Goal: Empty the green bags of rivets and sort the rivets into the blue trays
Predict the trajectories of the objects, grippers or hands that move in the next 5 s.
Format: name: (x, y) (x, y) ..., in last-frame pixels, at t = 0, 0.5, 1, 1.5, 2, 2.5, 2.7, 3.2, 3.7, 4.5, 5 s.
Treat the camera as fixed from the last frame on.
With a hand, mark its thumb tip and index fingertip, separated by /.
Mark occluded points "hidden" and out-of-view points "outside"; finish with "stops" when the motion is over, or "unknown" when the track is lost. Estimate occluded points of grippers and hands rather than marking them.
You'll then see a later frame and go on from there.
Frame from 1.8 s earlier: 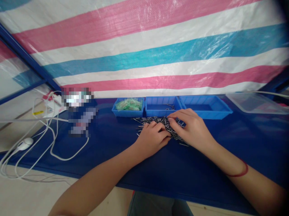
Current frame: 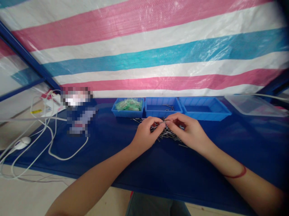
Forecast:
metal rivet: (164, 122) (167, 108) hidden hidden hidden hidden hidden hidden hidden hidden hidden
left hand: (164, 126)/(163, 126) (162, 126)/(163, 120) (162, 142)/(164, 140) (164, 141)/(163, 139) (164, 138)/(161, 137) (162, 126)/(162, 127) (159, 122)/(160, 125) (166, 128)/(165, 125) (163, 126)/(161, 125) (165, 142)/(168, 142) (168, 139)/(165, 139)
right hand: (167, 123)/(165, 124) (170, 110)/(171, 109) (172, 116)/(169, 112) (169, 122)/(165, 118) (169, 122)/(166, 120) (170, 125)/(165, 126) (165, 128)/(160, 126) (166, 122)/(164, 125) (168, 126)/(162, 124) (175, 116)/(170, 110) (174, 120)/(168, 120)

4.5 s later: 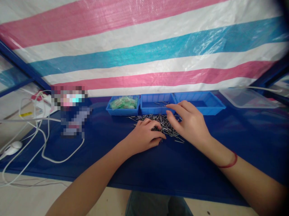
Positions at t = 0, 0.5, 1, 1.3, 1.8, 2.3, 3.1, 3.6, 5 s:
metal rivet: hidden hidden hidden hidden (159, 119) (161, 119) (165, 103) hidden hidden
left hand: (160, 139)/(164, 139) (163, 136)/(161, 136) (166, 139)/(162, 138) (163, 128)/(162, 127) (158, 120)/(156, 116) (162, 125)/(163, 125) (158, 123)/(157, 116) (172, 148)/(175, 145) (160, 120)/(159, 121)
right hand: (169, 113)/(165, 107) (168, 117)/(163, 117) (167, 118)/(164, 120) (165, 120)/(163, 121) (161, 123)/(160, 123) (163, 122)/(163, 122) (169, 107)/(167, 107) (166, 114)/(164, 110) (161, 121)/(160, 123)

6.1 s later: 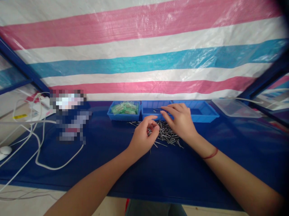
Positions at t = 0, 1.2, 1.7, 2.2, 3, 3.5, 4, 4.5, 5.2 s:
left hand: (158, 128)/(158, 119) (157, 126)/(158, 126) (161, 130)/(160, 130) (157, 127)/(156, 124) (165, 141)/(164, 139) (164, 138)/(161, 137) (162, 139)/(159, 138) (160, 138)/(158, 138) (158, 125)/(158, 124)
right hand: (163, 113)/(161, 109) (160, 127)/(159, 128) (161, 127)/(160, 126) (166, 120)/(162, 119) (167, 120)/(164, 118) (166, 122)/(163, 121) (165, 123)/(163, 122) (165, 123)/(162, 123) (162, 126)/(159, 129)

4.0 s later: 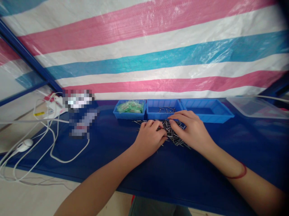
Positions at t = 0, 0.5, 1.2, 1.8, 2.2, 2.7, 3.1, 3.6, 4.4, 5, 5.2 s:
metal rivet: hidden hidden (164, 122) (166, 122) (163, 122) (169, 110) hidden hidden hidden hidden hidden
metal rivet: hidden hidden hidden hidden hidden hidden hidden (166, 123) (165, 125) (165, 109) hidden
left hand: (167, 139)/(165, 137) (166, 137)/(164, 137) (164, 123)/(163, 122) (168, 128)/(169, 129) (163, 125)/(161, 125) (159, 130)/(163, 129) (167, 139)/(165, 139) (166, 128)/(164, 128) (168, 129)/(165, 129) (161, 127)/(163, 125) (163, 136)/(166, 134)
right hand: (171, 122)/(169, 121) (171, 122)/(168, 122) (167, 125)/(165, 127) (168, 125)/(167, 124) (168, 125)/(166, 126) (175, 111)/(176, 110) (175, 120)/(172, 121) (168, 125)/(168, 128) (169, 126)/(168, 126) (170, 112)/(170, 111) (173, 117)/(171, 117)

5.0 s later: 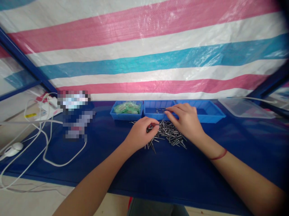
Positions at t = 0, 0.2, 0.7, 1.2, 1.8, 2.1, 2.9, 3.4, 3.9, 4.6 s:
left hand: (158, 127)/(160, 126) (160, 136)/(163, 135) (175, 145)/(172, 142) (164, 130)/(163, 130) (159, 125)/(160, 124) (160, 125)/(161, 124) (158, 131)/(162, 131) (162, 129)/(161, 129) (161, 127)/(161, 127) (160, 125)/(158, 126)
right hand: (167, 113)/(166, 112) (170, 118)/(167, 117) (170, 121)/(166, 122) (169, 123)/(166, 125) (164, 129)/(158, 128) (164, 127)/(161, 128) (168, 113)/(170, 108) (169, 122)/(166, 122) (165, 123)/(165, 125) (166, 125)/(163, 126)

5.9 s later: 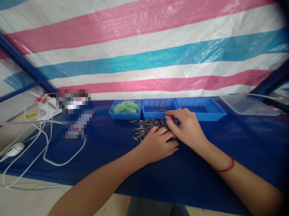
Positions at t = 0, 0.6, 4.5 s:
left hand: (178, 150)/(177, 147) (163, 126)/(164, 126) (167, 147)/(164, 142)
right hand: (168, 118)/(165, 117) (165, 123)/(162, 126) unknown

